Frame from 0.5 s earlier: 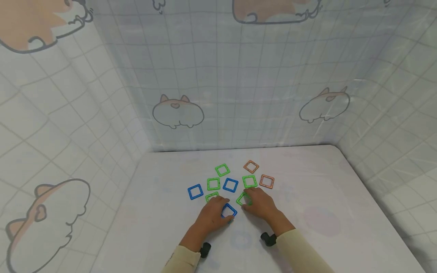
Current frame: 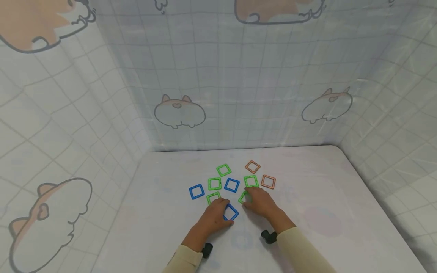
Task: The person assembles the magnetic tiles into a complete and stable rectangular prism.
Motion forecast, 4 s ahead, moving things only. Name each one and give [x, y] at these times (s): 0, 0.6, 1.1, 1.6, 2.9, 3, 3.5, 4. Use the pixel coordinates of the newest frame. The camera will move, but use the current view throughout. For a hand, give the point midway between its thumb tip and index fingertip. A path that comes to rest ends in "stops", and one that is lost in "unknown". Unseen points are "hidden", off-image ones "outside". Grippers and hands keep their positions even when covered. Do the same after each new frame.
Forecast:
blue square magnetic tile: [230, 212] [230, 214] [230, 215] [232, 213] [229, 203] [229, 203] stops
blue square magnetic tile: [232, 185] [232, 185] [232, 184] [233, 188] [241, 195] stops
left hand: [226, 213] [225, 215] [225, 217] [226, 215] [223, 206] [222, 205] [222, 201] [222, 201]
right hand: [238, 199] [233, 189] [228, 186] [229, 190] [237, 196] stops

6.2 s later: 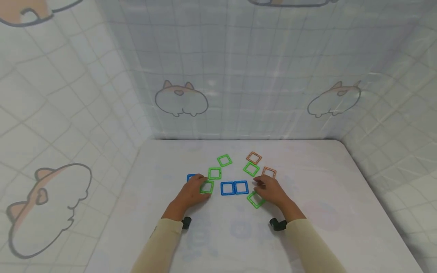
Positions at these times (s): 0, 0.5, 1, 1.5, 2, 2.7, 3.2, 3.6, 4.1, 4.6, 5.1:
green square magnetic tile: [207, 187] [209, 189] [209, 191] [215, 190] [217, 186] [219, 184] [219, 184] [218, 186] [216, 189] [218, 194] [214, 187]
left hand: [203, 188] [204, 192] [205, 193] [212, 191] [214, 185] [215, 184] [217, 184] [218, 187] [211, 187] [208, 199] [210, 195]

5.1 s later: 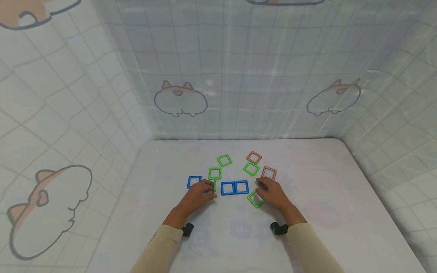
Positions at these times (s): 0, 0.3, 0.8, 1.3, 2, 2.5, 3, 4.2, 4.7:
green square magnetic tile: [213, 187] [216, 184] [221, 180] [222, 183] stops
left hand: [210, 195] [212, 191] [218, 189] [220, 194] [219, 192] [219, 194] [218, 193] [218, 186] [218, 186]
right hand: [251, 186] [251, 186] [251, 186] [251, 186] [251, 186] [251, 187] [243, 189] [244, 176] [246, 170]

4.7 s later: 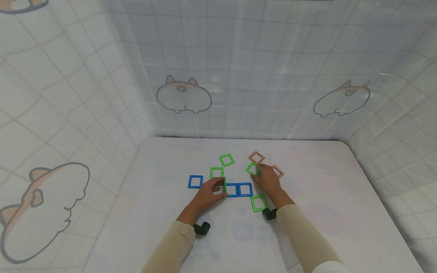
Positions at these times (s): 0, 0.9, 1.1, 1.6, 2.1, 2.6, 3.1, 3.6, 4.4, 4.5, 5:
green square magnetic tile: [253, 170] [249, 177] [244, 178] [237, 181] [233, 180] stops
right hand: [249, 171] [244, 178] [239, 180] [233, 181] [231, 179] [232, 177] [229, 179] [230, 180] stops

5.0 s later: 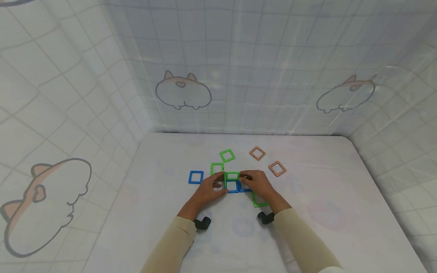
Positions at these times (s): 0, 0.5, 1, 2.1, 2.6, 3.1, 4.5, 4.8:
green square magnetic tile: [259, 199] [259, 199] [259, 199] [259, 200] [260, 198] [260, 194] [254, 181] [254, 180]
right hand: [233, 178] [233, 177] [251, 188] [257, 204] [259, 202] [261, 197] [254, 182] [253, 180]

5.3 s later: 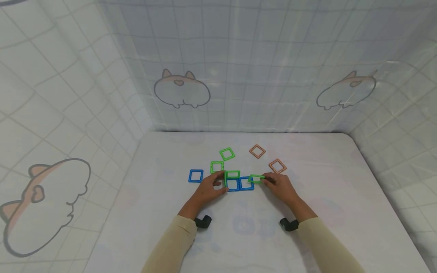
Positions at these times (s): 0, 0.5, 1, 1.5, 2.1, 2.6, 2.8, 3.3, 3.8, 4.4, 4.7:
green square magnetic tile: [257, 178] [260, 175] [250, 172] [246, 174] stops
orange-and-blue square magnetic tile: [277, 166] [277, 166] [277, 166] [277, 166] [277, 166] [275, 166] [276, 166] [278, 166] [283, 168] [280, 171] [268, 177]
left hand: [221, 181] [221, 182] [221, 182] [221, 181] [221, 182] [221, 182] [221, 182] [221, 182] [220, 182] [222, 178] [230, 175]
right hand: [256, 181] [260, 177] [249, 172] [246, 174] [254, 173] [268, 167] [271, 168] [275, 170] [283, 171] [279, 176] [264, 182]

